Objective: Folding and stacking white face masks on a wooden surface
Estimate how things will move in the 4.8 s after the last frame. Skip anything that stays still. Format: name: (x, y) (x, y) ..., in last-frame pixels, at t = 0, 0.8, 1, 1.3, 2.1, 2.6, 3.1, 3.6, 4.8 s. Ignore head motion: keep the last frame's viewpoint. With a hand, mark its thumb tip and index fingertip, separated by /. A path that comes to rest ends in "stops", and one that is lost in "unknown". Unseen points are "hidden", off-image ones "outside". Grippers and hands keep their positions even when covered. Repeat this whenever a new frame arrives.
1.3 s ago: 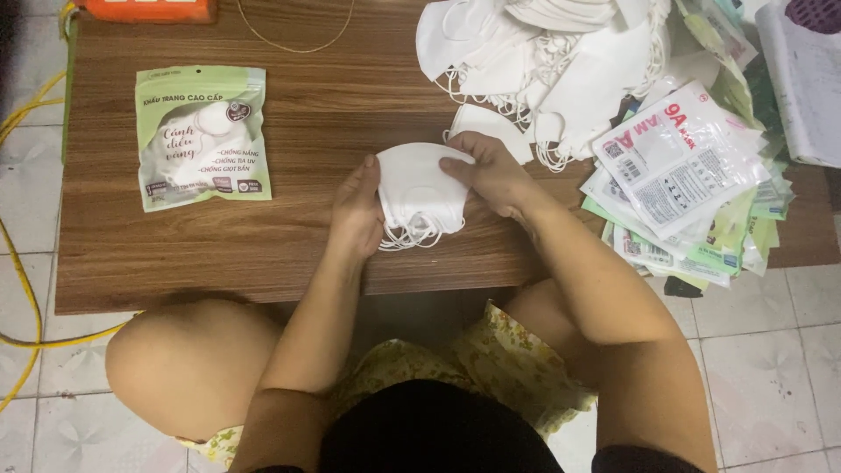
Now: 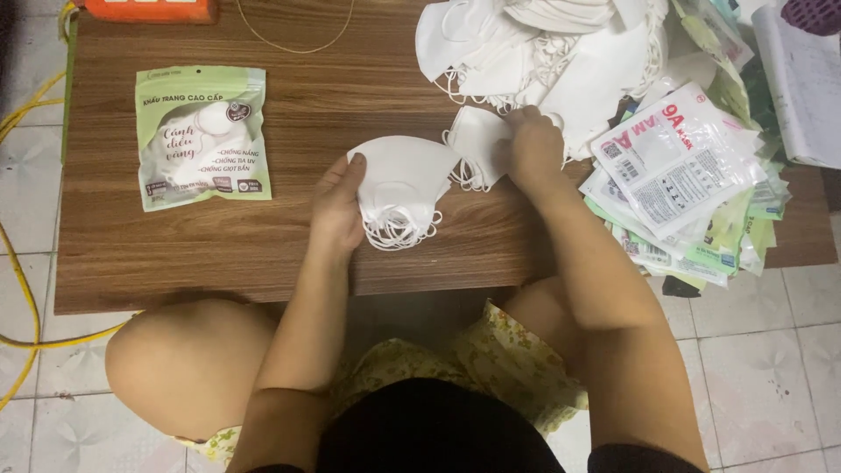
stack of white face masks: (401, 187) (410, 197) (411, 197) (416, 194) (399, 191) (400, 203) (405, 207) (399, 208) (408, 206)
white folded face mask: (481, 145) (432, 190) (428, 190) (425, 186) hidden hidden hidden hidden hidden
white folded face mask: hidden (486, 134) (486, 134) (486, 134) (486, 134) (486, 134) (472, 143) (467, 141) hidden
left hand: (358, 159)/(365, 150) (385, 161)/(395, 154) (388, 161)/(400, 153) (392, 164)/(396, 157) (362, 163)/(367, 156) (362, 173)/(368, 167) (371, 180)/(376, 175) (368, 181)/(374, 175) (377, 181)/(382, 176)
right hand: (503, 144)/(507, 121) (444, 166)/(447, 156) (439, 165)/(441, 158) (435, 162)/(438, 157) (470, 197)/(439, 188) (478, 119)/(478, 112) (487, 150)/(495, 124) (486, 131)/(493, 113) (483, 150)/(487, 114)

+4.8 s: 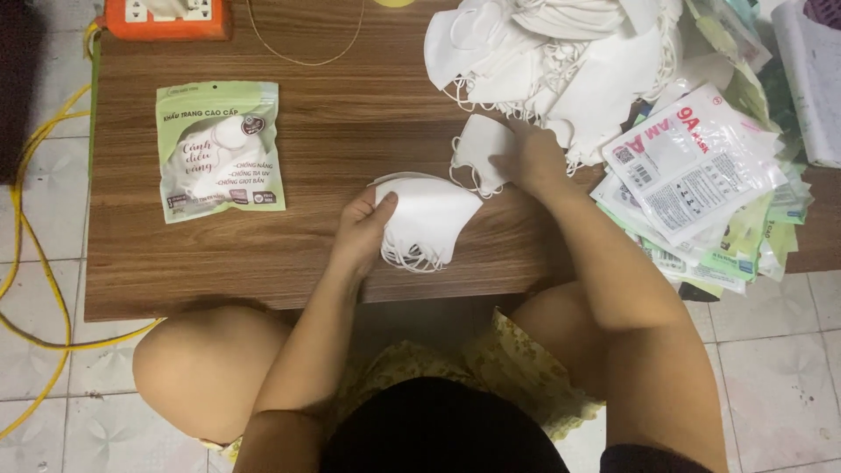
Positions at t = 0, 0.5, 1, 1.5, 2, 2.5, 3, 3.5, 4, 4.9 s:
white folded face mask: (484, 151) (485, 153) (455, 197) (431, 218) hidden hidden hidden hidden hidden hidden
white folded face mask: hidden hidden (479, 140) (479, 140) (480, 144) (484, 115) (431, 210) hidden hidden hidden
white folded face mask: (605, 89) (605, 89) (605, 89) (605, 89) (605, 89) (605, 89) (605, 89) (605, 89) (540, 121) (446, 226)
left hand: (393, 195)/(397, 189) (393, 196)/(397, 191) (387, 193)/(396, 190) (399, 200)/(402, 195) (393, 200)/(397, 174) (394, 203)/(403, 187) (393, 193)/(395, 190) (392, 197)/(391, 192) (389, 194)/(392, 180) (408, 206)/(416, 191)
right hand: (499, 162)/(504, 125) (508, 155)/(503, 119) (462, 177)/(462, 168) (436, 198)/(438, 192) (492, 158)/(510, 130) (504, 123)/(510, 117) (444, 202)/(442, 183) (582, 116)/(626, 60) (551, 115)/(554, 104) (438, 203)/(436, 195)

